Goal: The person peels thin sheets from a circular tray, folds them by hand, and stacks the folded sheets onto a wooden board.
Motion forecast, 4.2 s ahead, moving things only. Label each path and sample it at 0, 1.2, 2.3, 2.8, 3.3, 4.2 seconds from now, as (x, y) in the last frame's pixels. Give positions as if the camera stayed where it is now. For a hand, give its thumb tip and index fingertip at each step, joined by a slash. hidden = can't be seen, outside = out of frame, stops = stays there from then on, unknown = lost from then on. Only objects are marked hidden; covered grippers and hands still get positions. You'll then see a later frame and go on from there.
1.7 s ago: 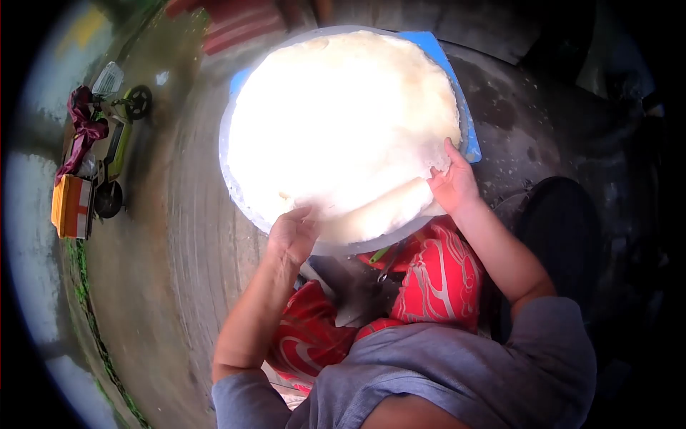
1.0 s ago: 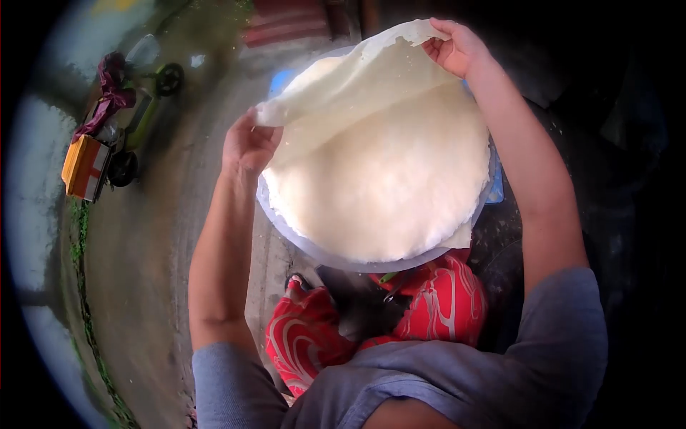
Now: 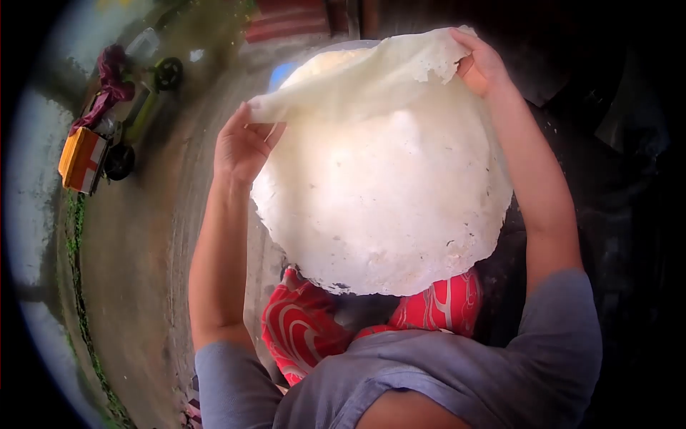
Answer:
thin pale dough sheet: (381, 172) (376, 188) (380, 152) (360, 155) (348, 148) (381, 147)
left hand: (245, 104)/(255, 103) (264, 172)/(266, 167) (353, 204)/(352, 177) (436, 226)/(438, 208) (385, 204)/(379, 180) (360, 151)/(342, 140)
right hand: (451, 31)/(446, 32) (465, 123)/(458, 121) (488, 166)/(489, 171) (388, 184)/(392, 177) (394, 136)/(399, 114) (410, 130)/(404, 129)

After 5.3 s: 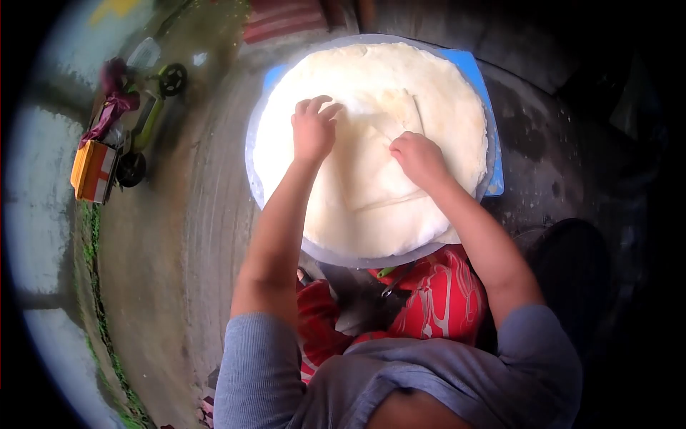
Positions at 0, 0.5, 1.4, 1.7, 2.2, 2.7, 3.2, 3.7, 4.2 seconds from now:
thin pale dough sheet: (375, 150) (380, 147) (380, 157) (381, 153) (376, 147) (381, 152) (278, 240) outside (280, 428)
left hand: (332, 121)/(339, 108) (329, 98)/(322, 99) (366, 148)/(346, 123) (365, 145)/(345, 122) (339, 113)/(338, 109) (365, 179)/(338, 152) (201, 277)/(224, 251) outside outside
right hand: (394, 153)/(395, 152) (413, 131)/(416, 127) (375, 132)/(381, 132) (391, 117)/(395, 120) (374, 174)/(369, 151) (411, 155)/(429, 127) (293, 231)/(292, 183) outside (284, 416)/(280, 413)

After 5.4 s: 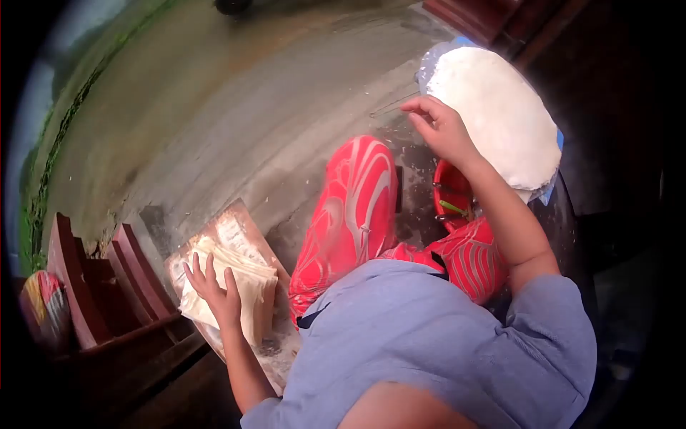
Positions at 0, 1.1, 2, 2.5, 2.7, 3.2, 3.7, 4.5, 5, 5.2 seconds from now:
thin pale dough sheet: (496, 118) (503, 114) (504, 112) (500, 116) (501, 116) (502, 115) (499, 119) (496, 117) (500, 111) (510, 110)
left hand: (227, 271)/(211, 254) (465, 174)/(473, 148) (455, 149)/(455, 139) (460, 157)/(460, 144) (468, 154)/(467, 136) (471, 159)/(477, 144) (466, 164)/(472, 147) (471, 162)/(474, 145) stops
right hand: (413, 116)/(407, 109) (484, 147)/(484, 150) (471, 150)/(476, 146) (478, 141)/(477, 143) (482, 141)/(480, 144) (478, 145)/(477, 147) (508, 133)/(505, 128) (493, 101)/(492, 99) (475, 72)/(476, 77) (524, 88)/(521, 92)

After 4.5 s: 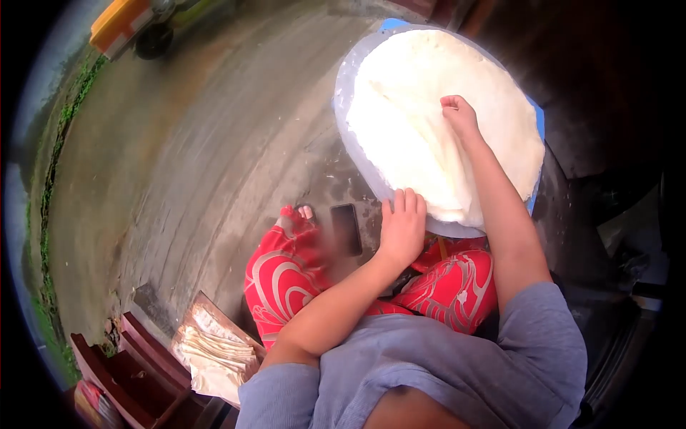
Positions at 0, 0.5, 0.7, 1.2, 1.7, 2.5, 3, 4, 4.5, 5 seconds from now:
thin pale dough sheet: (450, 123) (453, 118) (469, 110) (573, 164) (624, 190) (495, 153) (477, 172) (472, 169) (466, 167) (456, 166)
left hand: (415, 219)/(415, 196) (421, 218)/(419, 194) (423, 218)/(420, 194) (486, 195)/(498, 221) (578, 148)/(576, 144) (417, 201)/(410, 185) (378, 192)/(385, 186) (418, 163)/(411, 148) (450, 205)/(444, 175) (494, 229)/(497, 206)
right hand: (442, 107)/(441, 102) (407, 76)/(411, 81) (483, 80)/(479, 85) (635, 157)/(629, 148) unknown

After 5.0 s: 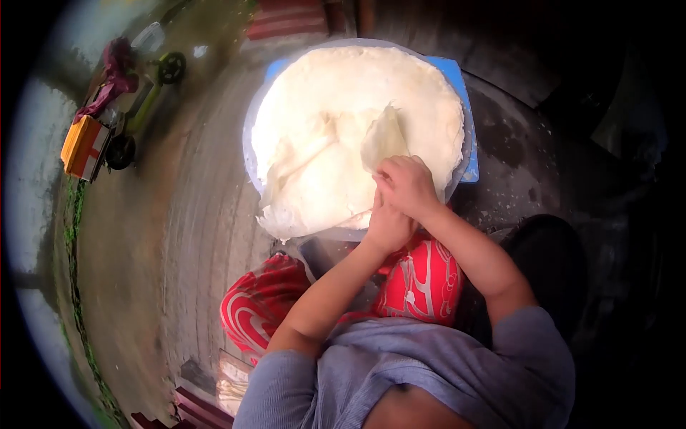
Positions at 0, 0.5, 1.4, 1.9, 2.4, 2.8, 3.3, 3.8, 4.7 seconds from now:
thin pale dough sheet: (343, 177) (332, 176) (332, 177) (327, 179) (358, 160) (364, 163) (345, 168) (192, 347) (257, 413)
left hand: (420, 214)/(415, 190) (293, 213)/(270, 201) (276, 191)/(234, 205) (278, 216)/(275, 217) (386, 196)/(385, 180) (369, 184)/(359, 161) (321, 206)/(318, 199) (169, 366)/(186, 331) outside/(258, 426)
right hand: (378, 177)/(384, 173) (370, 166)/(373, 139) (373, 166)/(376, 136) (357, 196)/(345, 178) (383, 168)/(382, 160) (389, 161)/(403, 141) (366, 155)/(369, 140) (163, 380)/(142, 328) (257, 409)/(247, 398)

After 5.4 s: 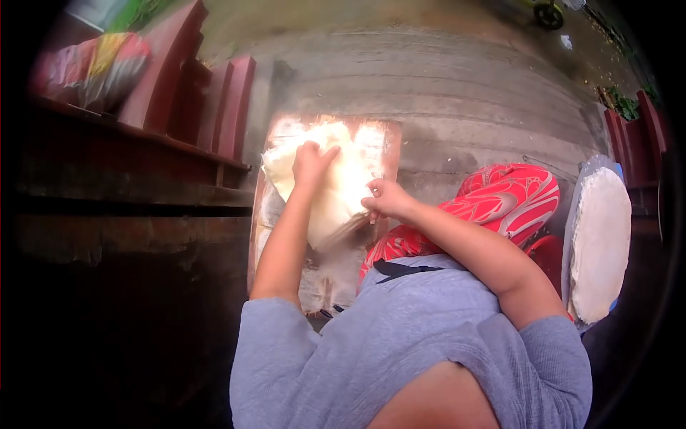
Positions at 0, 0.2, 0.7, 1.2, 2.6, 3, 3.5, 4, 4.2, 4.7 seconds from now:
thin pale dough sheet: (327, 184) (328, 185) (329, 182) (366, 167) stops
thin pale dough sheet: (600, 242) (600, 242) (600, 242) (600, 242) (601, 245) (607, 247) (600, 251) (619, 257) (628, 291) (622, 361)
left hand: (335, 149)/(317, 149) (335, 153)/(323, 152) (340, 141)/(331, 141) (369, 131)/(366, 114) (564, 266)/(583, 250) (568, 253)/(582, 242) (571, 256)/(579, 245) (576, 265)/(579, 249) (592, 289)/(579, 284) (618, 313)/(613, 317)
right hand: (361, 202)/(361, 193) (362, 202)/(362, 195) (369, 206)/(369, 189) (589, 204)/(590, 202) (608, 237)/(610, 239) (607, 223)/(608, 229) (618, 213)/(625, 212) (639, 252)/(634, 249) (643, 314)/(641, 309) unknown

